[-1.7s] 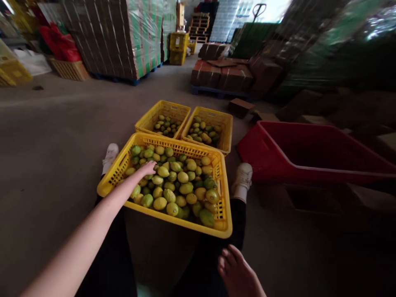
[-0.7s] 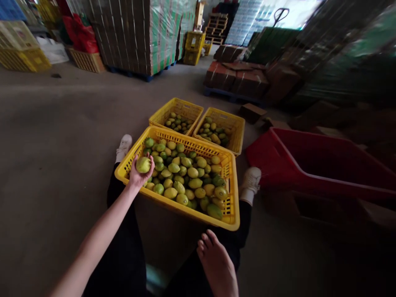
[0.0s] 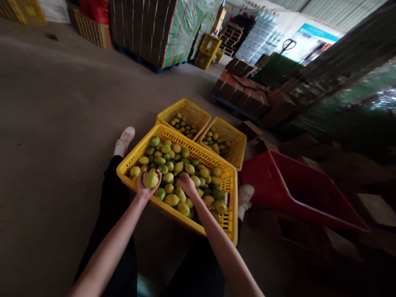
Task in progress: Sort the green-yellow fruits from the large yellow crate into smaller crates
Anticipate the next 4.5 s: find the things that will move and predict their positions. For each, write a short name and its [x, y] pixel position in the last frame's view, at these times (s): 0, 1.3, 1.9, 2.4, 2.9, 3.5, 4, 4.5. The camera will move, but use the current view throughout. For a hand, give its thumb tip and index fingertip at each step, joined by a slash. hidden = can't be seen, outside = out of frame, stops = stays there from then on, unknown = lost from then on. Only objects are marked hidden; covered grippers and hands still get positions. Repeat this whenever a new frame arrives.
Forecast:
bumpy green-yellow lemon: [150, 179] [167, 209] [162, 240] [172, 226] [176, 237] [174, 240] [167, 234] [157, 217]
yellowish lemon: hidden [208, 228] [194, 262] [196, 240] [198, 243] [201, 256] [188, 250] [183, 246]
left hand: [147, 169]/[151, 170] [161, 191]/[166, 196] [154, 209]/[159, 222] [164, 214]/[177, 211] [174, 228]/[179, 220] [170, 261]/[167, 222] [162, 232]/[169, 212] [150, 202]/[163, 207]
right hand: [175, 178]/[181, 178] [213, 230]/[210, 218] [186, 282]/[200, 245] [206, 240]/[195, 228] [210, 241]/[197, 230] [203, 274]/[210, 241] [206, 247]/[187, 228] [202, 237]/[187, 231]

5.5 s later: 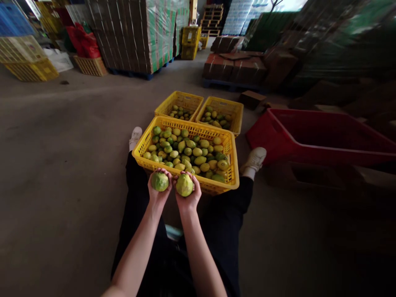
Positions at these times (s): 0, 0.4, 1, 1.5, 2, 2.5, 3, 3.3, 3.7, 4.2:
bumpy green-yellow lemon: [160, 181] [161, 185] [161, 195] [161, 178] [165, 173] [159, 180] [157, 189] [159, 191] [164, 189] [166, 182]
yellowish lemon: [184, 185] [188, 188] [191, 197] [185, 178] [184, 176] [187, 181] [184, 191] [186, 193] [185, 185] [179, 179]
left hand: [159, 170]/[159, 170] [158, 169]/[158, 175] [157, 170]/[158, 187] [158, 173]/[160, 166] [159, 171]/[164, 164] [157, 172]/[159, 168] [156, 172]/[155, 181] [157, 172]/[156, 184] [158, 170]/[157, 176] [159, 173]/[161, 170]
right hand: [191, 175]/[188, 174] [194, 177]/[189, 178] [195, 182]/[191, 192] [191, 173]/[186, 169] [190, 171]/[186, 170] [194, 172]/[187, 173] [188, 176]/[184, 182] [190, 178]/[185, 185] [189, 175]/[186, 175] [172, 181]/[179, 171]

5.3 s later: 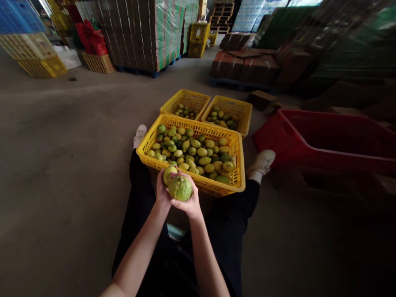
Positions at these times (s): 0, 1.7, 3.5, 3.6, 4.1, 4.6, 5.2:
bumpy green-yellow lemon: [180, 188] [185, 177] hidden hidden hidden hidden hidden
yellowish lemon: [170, 174] [160, 204] hidden hidden hidden hidden hidden
left hand: [163, 168]/[172, 167] [158, 198]/[157, 188] unknown
right hand: [172, 198]/[177, 174] [190, 157]/[189, 168] [208, 216]/[200, 218] [206, 212]/[199, 214] [212, 155]/[211, 152] [210, 159]/[212, 154] [196, 165]/[202, 164]

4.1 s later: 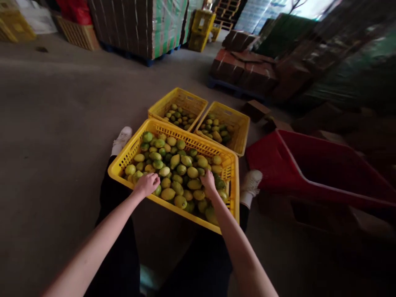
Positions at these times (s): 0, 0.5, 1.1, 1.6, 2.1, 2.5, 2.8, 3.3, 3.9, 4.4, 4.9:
pale green lemon: hidden hidden hidden hidden [151, 193] [142, 233] [147, 275] [151, 249] [145, 254] [137, 261] [145, 256]
round green and yellow lemon: hidden hidden [187, 192] [184, 190] [188, 190] [188, 244] [180, 272] [182, 278] [180, 262] [178, 266] [177, 252]
left hand: [157, 179]/[157, 184] [159, 178]/[159, 182] [157, 180]/[157, 180] [169, 173]/[173, 170] [150, 196]/[155, 187] [133, 218]/[147, 220] [134, 258]/[158, 252] [149, 230]/[152, 228] [149, 230]/[152, 236] [144, 232]/[144, 242] [153, 230]/[152, 241]
right hand: [200, 176]/[201, 171] [198, 178]/[201, 171] [181, 193]/[188, 190] [179, 191]/[186, 187] [181, 193]/[189, 187] [182, 250]/[188, 224] [171, 279]/[174, 246] [180, 272]/[181, 250] [186, 242]/[178, 237] [184, 243]/[176, 242] [182, 233]/[177, 233]

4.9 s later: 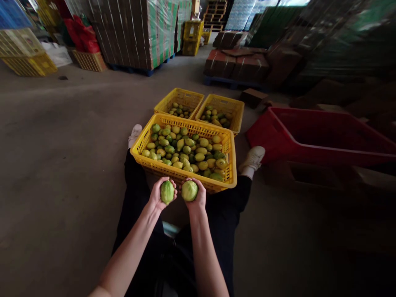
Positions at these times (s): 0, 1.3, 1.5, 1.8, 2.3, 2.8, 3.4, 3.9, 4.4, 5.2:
pale green lemon: [167, 192] [166, 182] [169, 183] [170, 183] [167, 189] [176, 186] [181, 182] [181, 183] [183, 189] [180, 186]
round green and yellow lemon: [189, 191] [183, 182] [184, 178] [183, 174] [174, 173] [155, 185] [161, 181] [161, 182] [162, 187] [153, 182]
left hand: [170, 178]/[171, 181] [161, 172]/[164, 171] [163, 173]/[167, 171] [164, 174]/[170, 169] [160, 173]/[166, 169] [148, 170]/[158, 177] [156, 171]/[165, 173] [159, 172]/[165, 174] [163, 176]/[162, 175] [149, 175]/[154, 169]
right hand: [192, 178]/[188, 180] [184, 175]/[185, 172] [179, 176]/[186, 168] [162, 185]/[174, 169] [154, 198]/[162, 180] [162, 195]/[174, 174] [185, 174]/[179, 177] [186, 174]/[179, 177] [190, 173]/[179, 177] [183, 173]/[180, 178]

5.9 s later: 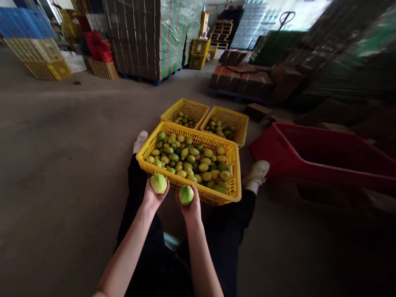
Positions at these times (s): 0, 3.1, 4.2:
round green and yellow lemon: [158, 183] [230, 113] hidden
left hand: [156, 176]/[160, 172] [217, 117]/[224, 120] [168, 165]/[169, 169]
right hand: [192, 182]/[186, 188] [207, 230]/[204, 227] [220, 166]/[221, 165]

